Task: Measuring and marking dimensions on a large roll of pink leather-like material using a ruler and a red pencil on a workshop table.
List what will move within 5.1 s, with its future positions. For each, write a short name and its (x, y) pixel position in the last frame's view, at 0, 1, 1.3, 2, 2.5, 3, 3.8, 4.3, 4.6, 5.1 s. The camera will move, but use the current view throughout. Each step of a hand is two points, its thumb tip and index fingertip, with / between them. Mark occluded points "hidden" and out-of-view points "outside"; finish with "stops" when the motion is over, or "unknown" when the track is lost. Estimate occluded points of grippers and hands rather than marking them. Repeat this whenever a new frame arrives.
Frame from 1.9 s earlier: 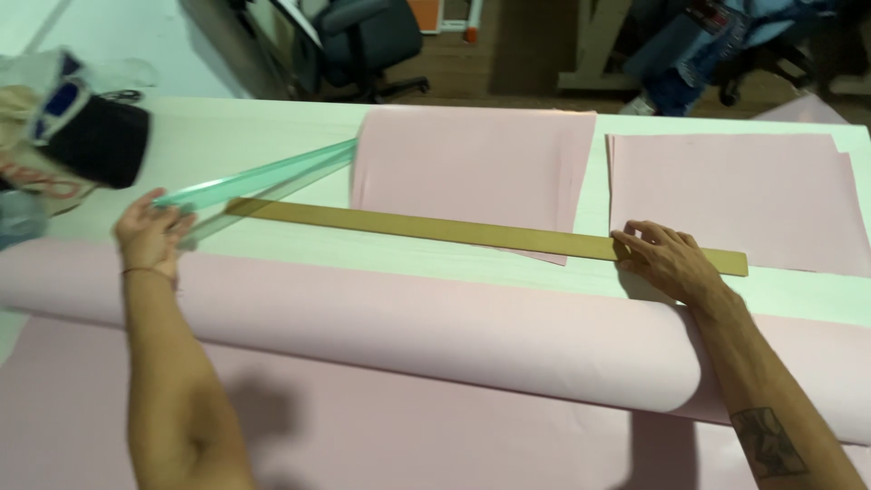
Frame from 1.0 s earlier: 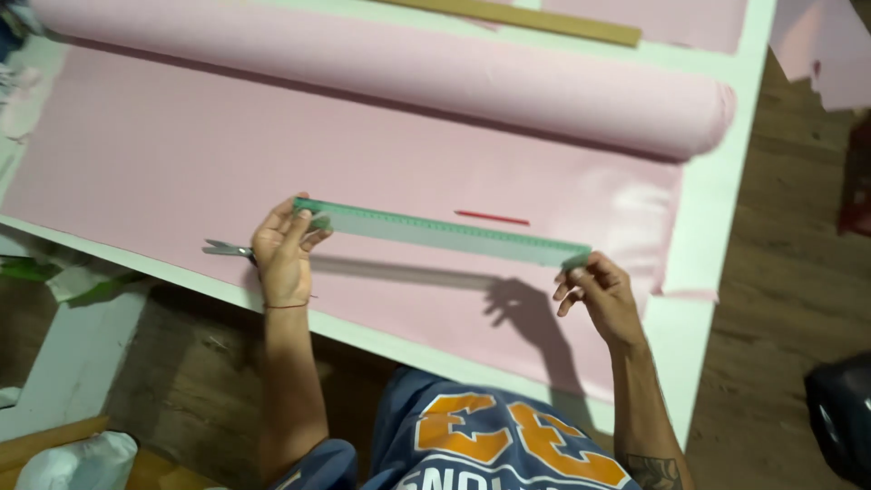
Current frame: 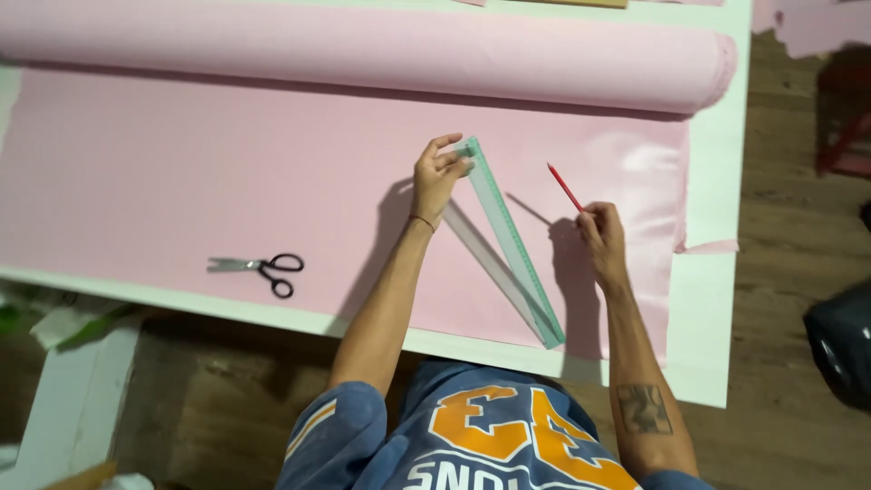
green transparent ruler: (512, 242) (564, 221) (566, 228) (570, 234) (572, 229) (576, 226) (578, 230) (576, 222) stops
red pencil: (569, 193) (643, 313) (643, 327) (639, 326) (642, 324) (698, 272) (619, 166) (613, 159) stops
left hand: (467, 160)/(458, 135) (564, 252)/(559, 189) (569, 258)/(563, 189) (573, 260)/(568, 193) (575, 256)/(570, 191) (575, 256)/(574, 192) stops
right hand: (581, 212)/(583, 210) (605, 335)/(633, 309) (583, 343)/(619, 321) (569, 344)/(614, 319) (571, 344)/(616, 317) (705, 274)/(667, 259) (600, 157)/(607, 163) stops

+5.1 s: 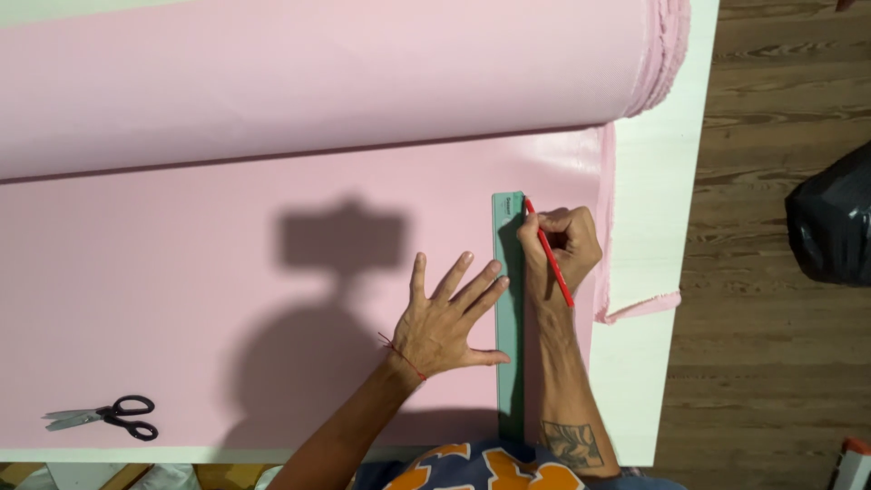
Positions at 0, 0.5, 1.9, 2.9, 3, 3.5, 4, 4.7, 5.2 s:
green transparent ruler: (509, 321) (505, 319) (304, 349) (320, 330) (321, 329) (318, 347) (316, 351) (315, 345) (322, 347)
red pencil: (548, 252) (619, 258) outside (356, 453) (321, 388) (317, 289) (299, 293) (310, 281) (381, 303)
left hand: (511, 360)/(506, 279) (507, 374)/(496, 290) (262, 442)/(254, 337) (276, 401)/(266, 319) (275, 400)/(264, 319) (267, 410)/(263, 326) (269, 400)/(265, 318) (270, 396)/(264, 313) (174, 417)/(140, 366)
right hand: (530, 212)/(540, 227) (596, 225)/(609, 235) outside (333, 399)/(343, 403) (294, 344)/(301, 353) (296, 256)/(305, 262) (281, 253)/(290, 266) (296, 247)/(302, 256) (347, 271)/(343, 249)

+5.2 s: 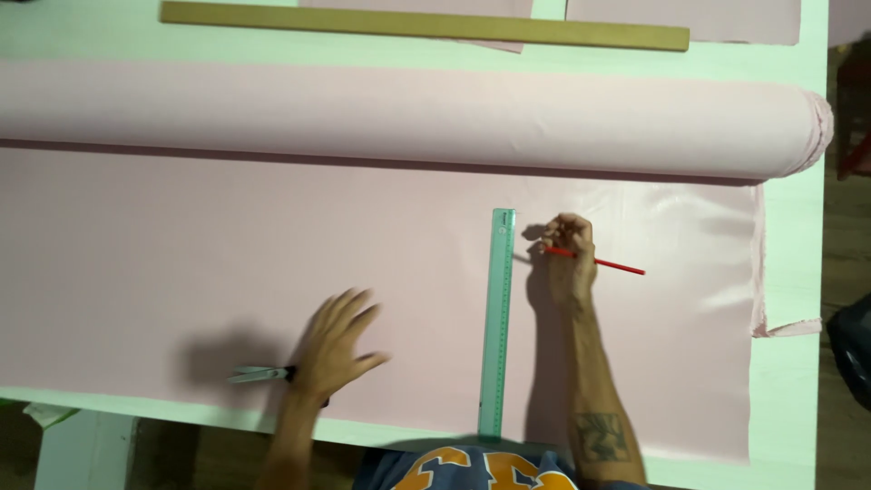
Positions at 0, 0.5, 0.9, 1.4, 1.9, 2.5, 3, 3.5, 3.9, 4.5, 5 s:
green transparent ruler: (497, 323) (497, 323) (497, 323) (472, 317) (369, 322) (334, 299) (327, 296) (324, 294) (328, 291) (336, 332) (322, 363)
red pencil: (595, 261) (527, 386) (513, 412) (723, 420) (618, 416) (341, 428) (331, 423) (327, 425) (327, 426) (319, 296) (315, 295)
black-handled scissors: (287, 374) (282, 412) (440, 424) (678, 376) (644, 428) stops
left hand: (391, 360)/(378, 305) (324, 398)/(305, 377) (479, 415)/(479, 408) (493, 392)/(488, 303) (349, 401)/(341, 316) (282, 385)/(278, 302) (264, 389)/(272, 296) (266, 385)/(270, 296) (274, 376)/(268, 295) (273, 391)/(278, 315) (258, 409)/(267, 330)
right hand: (568, 233)/(560, 219) (491, 376)/(476, 378) (496, 411)/(474, 385) (703, 396)/(685, 391) (597, 403)/(599, 410) (307, 452)/(338, 423) (293, 450)/(334, 415) (287, 450)/(328, 418) (290, 449)/(328, 419) (301, 272)/(309, 272) (302, 269)/(312, 279)

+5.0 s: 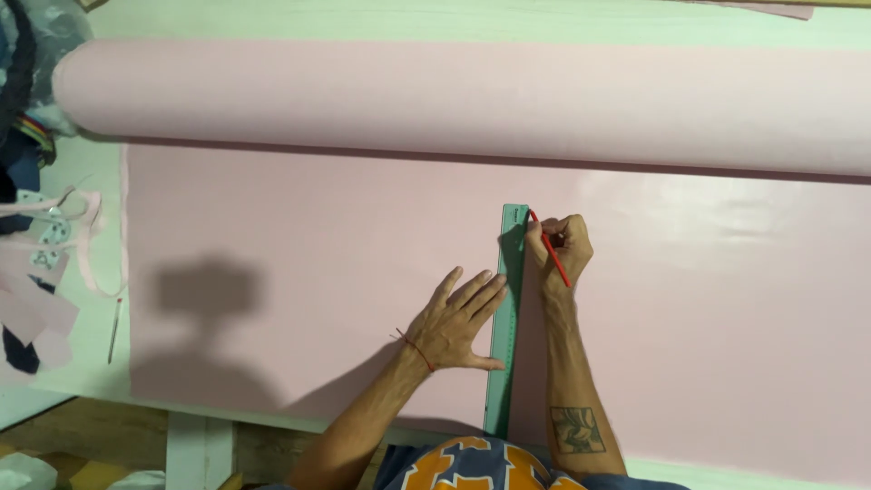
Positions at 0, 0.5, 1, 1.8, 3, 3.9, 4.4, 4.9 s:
green transparent ruler: (506, 318) (506, 310) (505, 312) (474, 317) (366, 316) (369, 311) stops
red pencil: (550, 249) (547, 245) (547, 246) (555, 377) (424, 425) (437, 298) (408, 239) (397, 243)
left hand: (504, 370)/(505, 287) (505, 361)/(505, 283) (504, 361)/(505, 283) (473, 360)/(469, 279) (367, 371)/(367, 278) (370, 357)/(367, 275) (369, 366)/(368, 285) (370, 360)/(369, 283)
right hand: (533, 219)/(546, 231) (534, 215)/(544, 229) (537, 216)/(545, 230) (534, 337)/(529, 330) (385, 428)/(420, 392) (420, 275)/(437, 270) (397, 217)/(406, 225) (389, 215)/(394, 226)

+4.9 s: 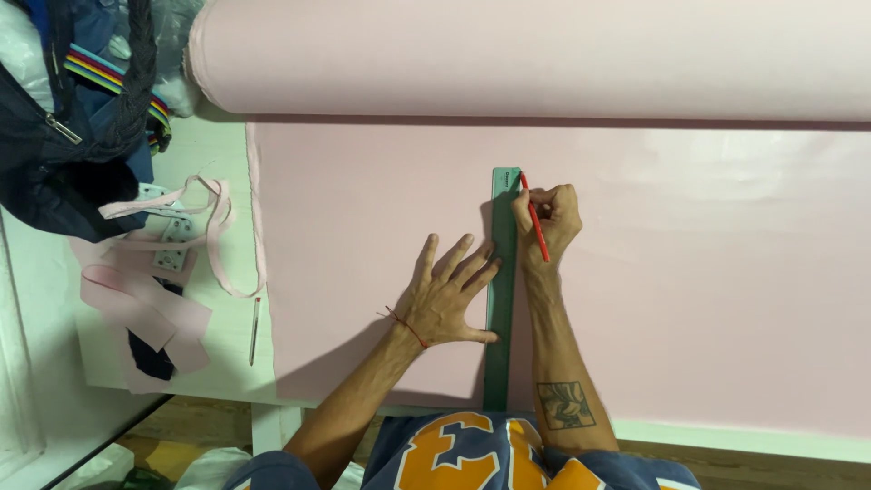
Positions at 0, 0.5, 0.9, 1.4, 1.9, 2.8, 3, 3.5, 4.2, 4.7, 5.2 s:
green transparent ruler: (501, 289) (499, 293) (496, 300) (366, 299) (354, 285) (348, 293) (347, 292) (350, 294) (351, 293) (353, 281) (349, 302)
red pencil: (535, 218) (534, 219) (566, 223) (507, 377) (412, 404) (498, 453) outside outside (627, 486) (460, 297) (401, 229)
left hand: (496, 339)/(498, 259) (495, 340)/(496, 260) (495, 347)/(491, 264) (374, 347)/(357, 264) (360, 337)/(351, 251) (354, 345)/(346, 251) (351, 345)/(345, 250) (355, 346)/(349, 250) (356, 345)/(350, 248) (354, 341)/(351, 249) (351, 353)/(346, 271)
right hand: (527, 188)/(533, 199) (525, 191)/(532, 201) (556, 198)/(564, 196) (475, 348)/(480, 336) (382, 401)/(404, 375) (496, 412)/(511, 419) outside/(648, 486) outside (659, 485)/(662, 461) (450, 263)/(469, 257) (384, 198)/(396, 206)

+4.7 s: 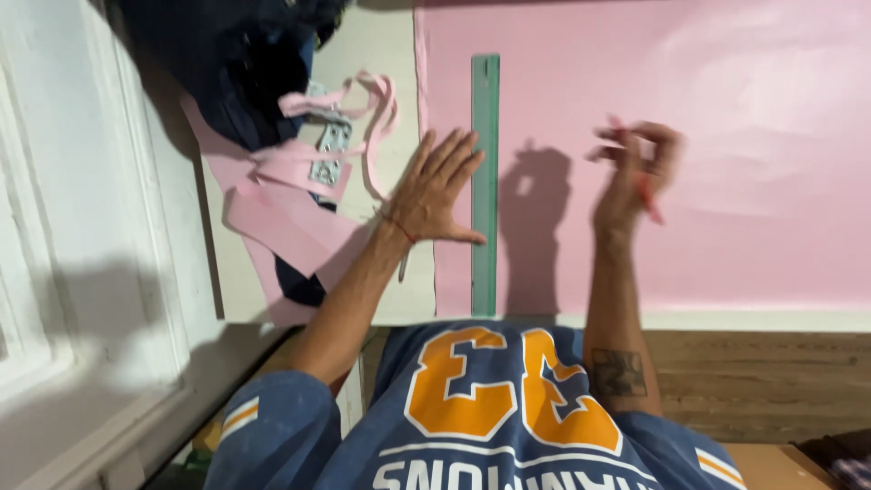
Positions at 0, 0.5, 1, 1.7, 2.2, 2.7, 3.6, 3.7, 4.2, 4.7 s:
green transparent ruler: (485, 185) (483, 206) (483, 198) (481, 197) (478, 202) (471, 213) (610, 259) (644, 270) (786, 258) outside
red pencil: (636, 170) (522, 131) (518, 126) (516, 124) (576, 126) (784, 448) (651, 470) (647, 472) (623, 466) (744, 441)
left hand: (487, 248)/(482, 150) (488, 259)/(481, 173) (486, 251)/(482, 167) (480, 249)/(478, 166) (483, 252)/(477, 166) (459, 256)/(471, 182) (596, 287)/(575, 246) (620, 305)/(612, 262) (742, 319)/(747, 263) outside
right hand: (633, 133)/(643, 129) (502, 101)/(516, 108) (502, 97)/(511, 106) (504, 94)/(511, 105) (560, 91)/(568, 100) (797, 410)/(804, 409) (648, 444)/(645, 439) (646, 450)/(643, 445) (624, 446)/(613, 441) (746, 420)/(740, 418)

